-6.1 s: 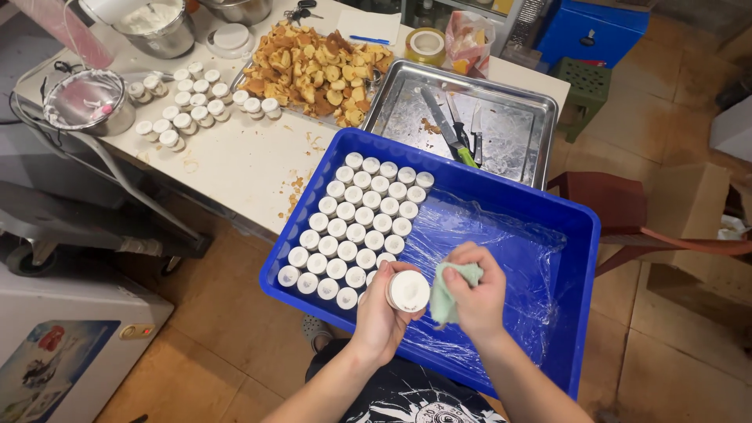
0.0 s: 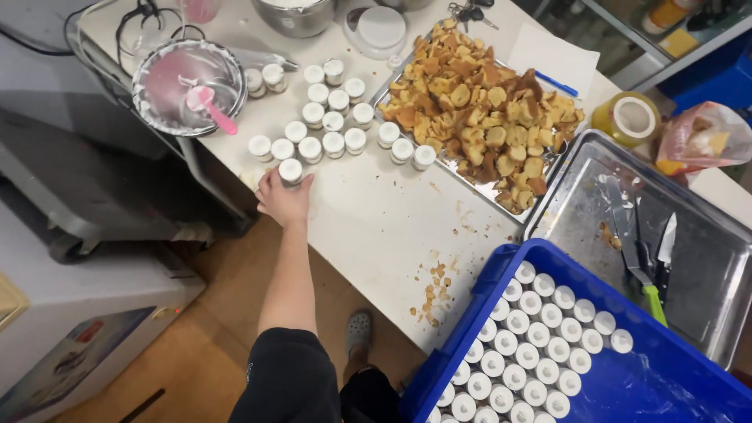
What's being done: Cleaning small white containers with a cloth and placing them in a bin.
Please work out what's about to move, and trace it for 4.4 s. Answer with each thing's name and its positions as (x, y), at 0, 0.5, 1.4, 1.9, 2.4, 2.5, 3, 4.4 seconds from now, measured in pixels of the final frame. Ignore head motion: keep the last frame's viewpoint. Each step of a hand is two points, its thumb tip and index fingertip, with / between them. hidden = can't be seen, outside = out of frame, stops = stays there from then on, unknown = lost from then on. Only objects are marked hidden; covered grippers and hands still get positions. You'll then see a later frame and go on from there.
small white-lidded jar: (290, 173) (308, 250) outside outside outside outside outside outside
left hand: (314, 181)/(281, 168) (327, 256)/(312, 239) outside outside outside outside outside outside

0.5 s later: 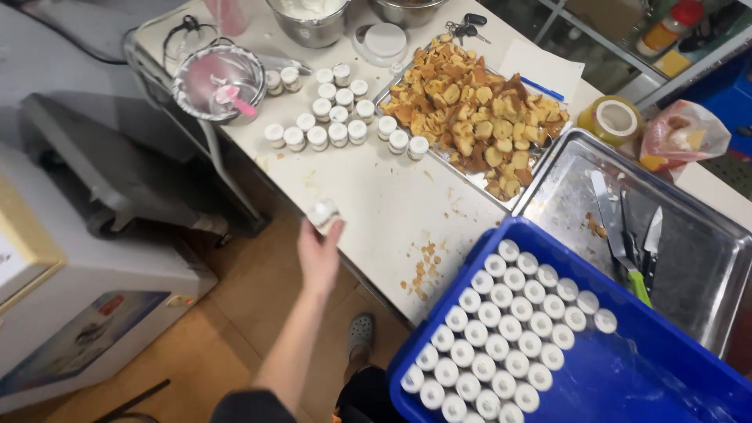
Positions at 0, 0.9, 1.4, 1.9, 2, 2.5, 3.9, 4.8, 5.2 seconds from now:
small white-lidded jar: (323, 216) outside outside outside outside outside outside outside outside
left hand: (339, 222)/(327, 208) outside outside outside outside outside outside outside outside
right hand: (676, 422)/(685, 401) outside outside outside outside outside outside outside outside

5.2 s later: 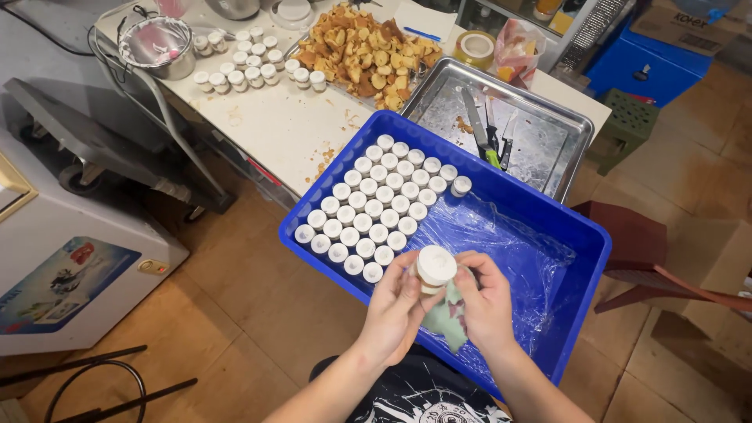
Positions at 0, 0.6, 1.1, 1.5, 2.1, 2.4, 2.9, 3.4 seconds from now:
green cleaning cloth: (448, 316) (458, 291) (462, 302) (471, 300) (476, 304) (473, 280) (481, 318) (464, 262)
small white-lidded jar: (435, 268) (435, 262) (442, 278) (433, 282) (457, 293) (469, 297) (461, 277) (446, 208)
left hand: (413, 274)/(426, 254) (445, 285)/(429, 251) (453, 303)/(444, 265) (444, 307)/(429, 259) (461, 319)/(453, 273) (470, 325)/(463, 275) (441, 292)/(433, 257) (348, 321)/(345, 307)
right hand: (456, 273)/(454, 272) (452, 286)/(462, 283) (472, 277)/(476, 279) (475, 276)/(489, 275) (489, 293)/(506, 299) (504, 256)/(511, 256) (455, 288)/(458, 260) (438, 216)/(452, 200)

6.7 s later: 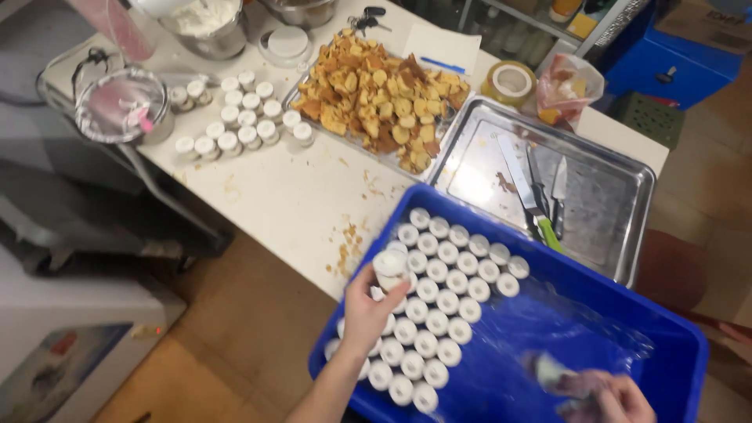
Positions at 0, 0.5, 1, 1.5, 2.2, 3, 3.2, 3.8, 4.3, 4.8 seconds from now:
small white-lidded jar: (390, 268) outside outside outside outside outside outside outside outside outside
left hand: (408, 285)/(398, 267) outside/(540, 393) outside outside outside outside outside outside outside outside

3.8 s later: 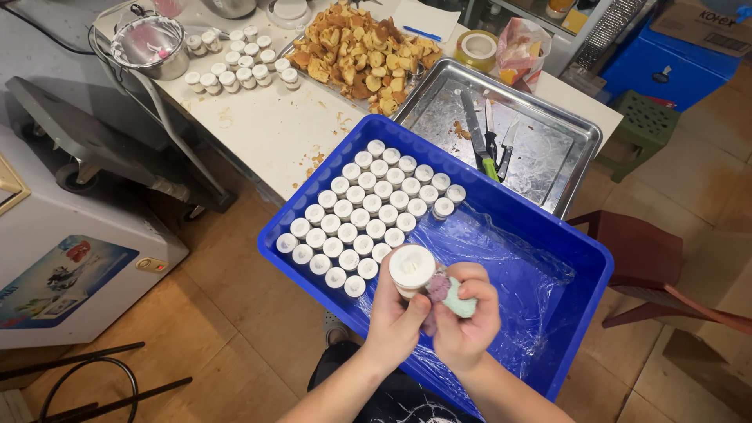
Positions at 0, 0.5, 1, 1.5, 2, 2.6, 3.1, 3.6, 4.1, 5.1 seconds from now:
green cleaning cloth: (451, 297) (456, 305) (456, 291) (450, 281) (446, 285) (448, 303) (437, 308) (433, 281) (442, 326) (442, 236)
small white-lidded jar: (412, 269) (420, 279) (414, 270) (417, 279) (406, 281) (414, 279) (401, 283) (410, 311) (412, 318) (431, 218)
left hand: (426, 299)/(418, 254) (447, 314)/(419, 248) (421, 291)/(411, 254) (407, 296)/(411, 261) (399, 304)/(406, 266) (413, 306)/(409, 269) (376, 272)/(400, 265) (386, 273)/(411, 270) (406, 296)/(432, 296) (321, 289)/(343, 289)
right hand: (437, 299)/(457, 292) (455, 305)/(472, 294) (462, 280)/(470, 265) (446, 281)/(460, 273) (443, 280)/(456, 273) (441, 302)/(457, 294) (432, 306)/(448, 298) (428, 287)/(438, 274) (416, 341)/(417, 296) (424, 231)/(440, 217)

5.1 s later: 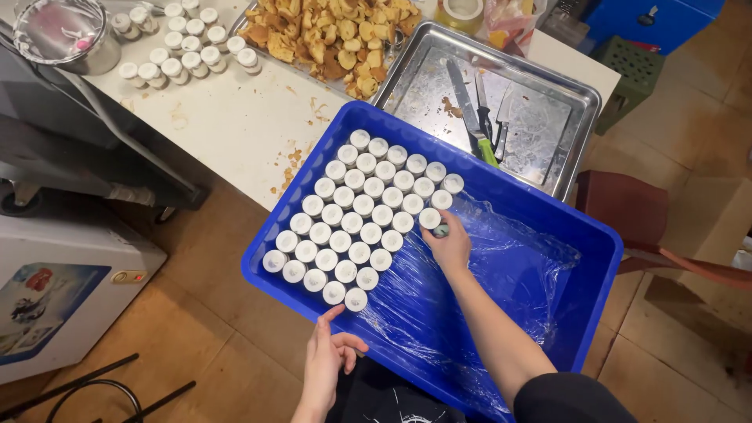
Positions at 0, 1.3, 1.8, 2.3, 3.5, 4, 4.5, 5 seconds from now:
green cleaning cloth: (441, 231) hidden hidden (474, 285) (479, 364) (412, 305) (409, 305) (410, 315)
small white-lidded jar: (248, 60) (248, 60) (254, 72) (278, 163) (466, 363) (375, 309) (376, 301) (380, 319)
left hand: (320, 317)/(344, 308) (263, 101)/(247, 95) (275, 84)/(255, 82) (310, 188)/(302, 169) (464, 359)/(443, 296) (341, 295)/(376, 250) (353, 261)/(376, 242) (382, 270)/(409, 252)

